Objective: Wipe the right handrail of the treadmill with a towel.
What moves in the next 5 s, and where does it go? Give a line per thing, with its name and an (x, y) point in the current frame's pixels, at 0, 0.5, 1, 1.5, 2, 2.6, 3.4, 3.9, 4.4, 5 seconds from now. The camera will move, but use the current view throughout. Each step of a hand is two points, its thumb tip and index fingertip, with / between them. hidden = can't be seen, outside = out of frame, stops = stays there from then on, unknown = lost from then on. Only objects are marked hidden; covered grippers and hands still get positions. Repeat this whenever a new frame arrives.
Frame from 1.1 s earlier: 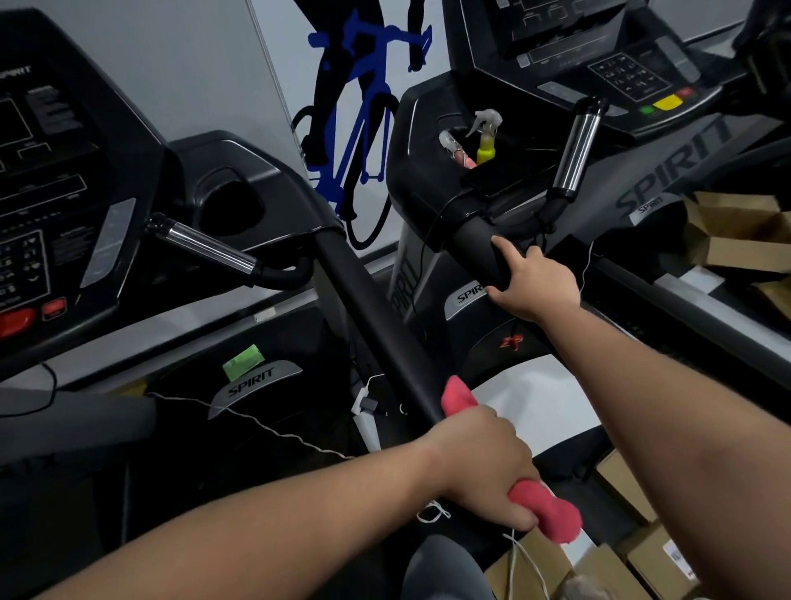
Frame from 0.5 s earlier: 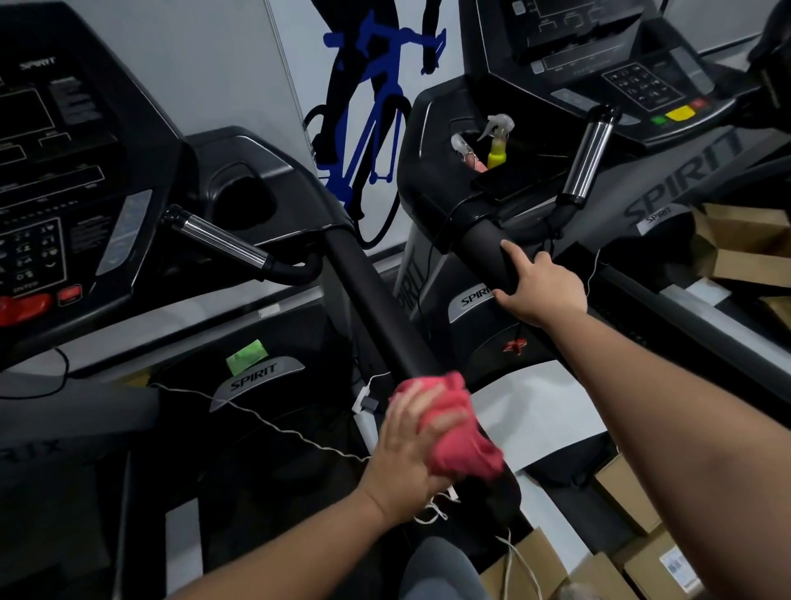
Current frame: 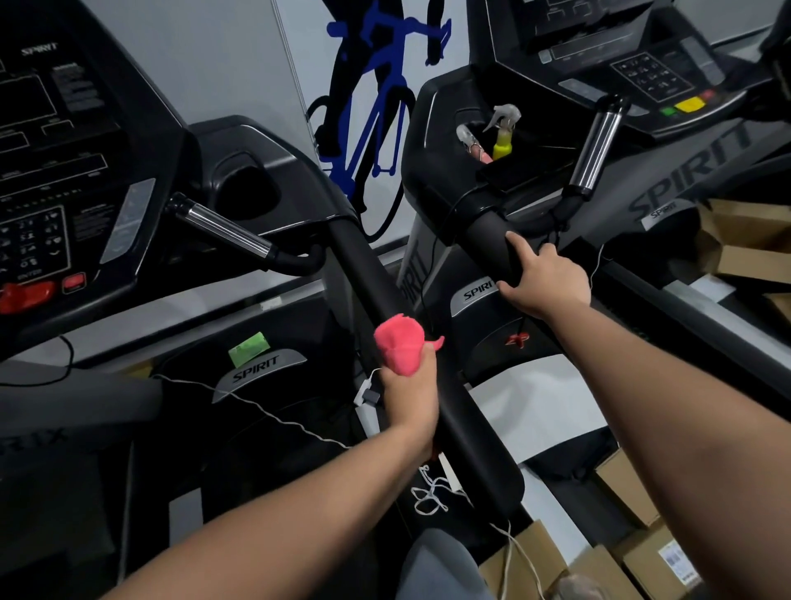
pink towel: (403, 344) (423, 425) (424, 329) (490, 420) (473, 445) (430, 351) (397, 288) (403, 376) (375, 277) (376, 304)
left hand: (431, 342)/(408, 357) (394, 353)/(448, 376) (453, 342)/(433, 311) (542, 473)/(511, 454) (466, 462)/(497, 461) (491, 391)/(461, 373) (416, 293)/(391, 273) (409, 378)/(403, 382) (395, 286)/(352, 274) (349, 271)/(350, 263)
right hand: (501, 280)/(512, 229) (501, 280)/(513, 230) (500, 281)/(513, 229) (501, 280)/(514, 228) (501, 281)/(514, 231) (500, 280)/(514, 230) (501, 279)/(515, 230) (502, 280)/(516, 230) (500, 280)/(516, 229) (361, 323)/(368, 282)

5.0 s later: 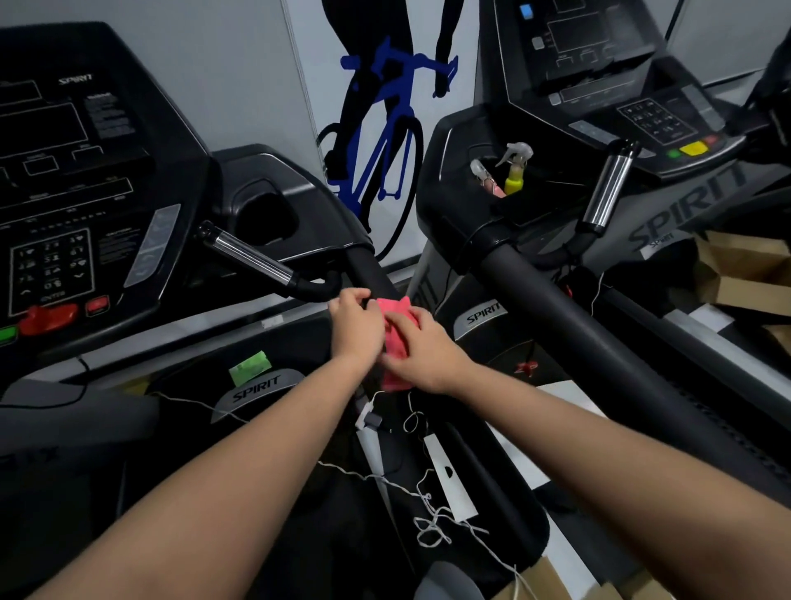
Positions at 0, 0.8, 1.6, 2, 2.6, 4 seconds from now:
pink towel: (394, 334) (366, 262) (253, 200) (118, 190) (36, 213) (79, 264)
left hand: (370, 300)/(369, 292) (296, 262)/(305, 258) (227, 167)/(230, 165) (45, 109)/(39, 98) outside (21, 233)/(26, 231)
right hand: (380, 353)/(386, 311) (347, 281)/(368, 245) (230, 158)/(226, 171) (82, 154)/(139, 175) (31, 165)/(64, 161) (72, 227)/(84, 218)

